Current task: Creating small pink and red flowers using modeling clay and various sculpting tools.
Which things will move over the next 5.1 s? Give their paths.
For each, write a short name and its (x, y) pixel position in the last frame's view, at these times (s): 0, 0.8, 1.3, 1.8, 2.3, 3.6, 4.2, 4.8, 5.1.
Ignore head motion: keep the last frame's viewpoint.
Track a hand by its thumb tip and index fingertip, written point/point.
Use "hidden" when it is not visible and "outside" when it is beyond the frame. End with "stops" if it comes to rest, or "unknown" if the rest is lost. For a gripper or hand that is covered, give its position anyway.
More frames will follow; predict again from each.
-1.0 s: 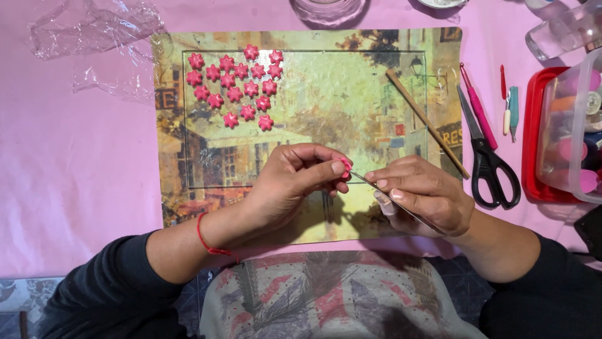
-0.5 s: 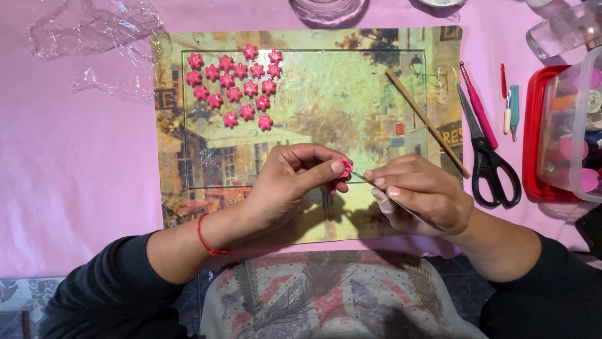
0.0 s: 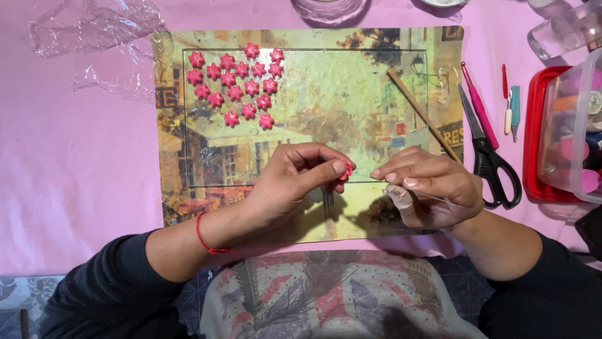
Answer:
thin metal sculpting tool: (406, 189) (406, 191) (417, 174) (418, 177) (412, 179) (420, 170) (414, 173) (412, 182) (411, 184)
left hand: (343, 167)/(348, 166) (342, 169)/(347, 171) (344, 172)/(353, 170) (345, 173)/(354, 167) (343, 170)/(346, 163) (338, 167)/(343, 157) (339, 169)/(341, 156) (343, 170)/(342, 150) (341, 169)/(341, 149)
right hand: (394, 189)/(403, 185) (387, 186)/(396, 185) (407, 183)/(423, 168) (400, 177)/(414, 172) (396, 178)/(410, 173) (405, 173)/(421, 162) (398, 173)/(412, 170) (396, 181)/(410, 178) (394, 181)/(405, 180)

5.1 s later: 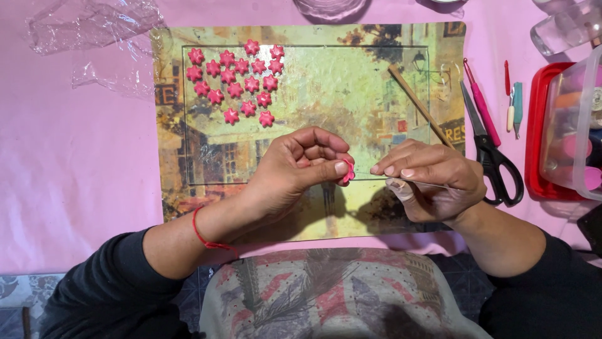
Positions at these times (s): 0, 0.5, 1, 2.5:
thin metal sculpting tool: (410, 181) (411, 182) (416, 170) (402, 182)
right hand: (393, 179)/(405, 177) (396, 180)/(406, 176) (400, 170)/(415, 166) (386, 187)/(394, 176)

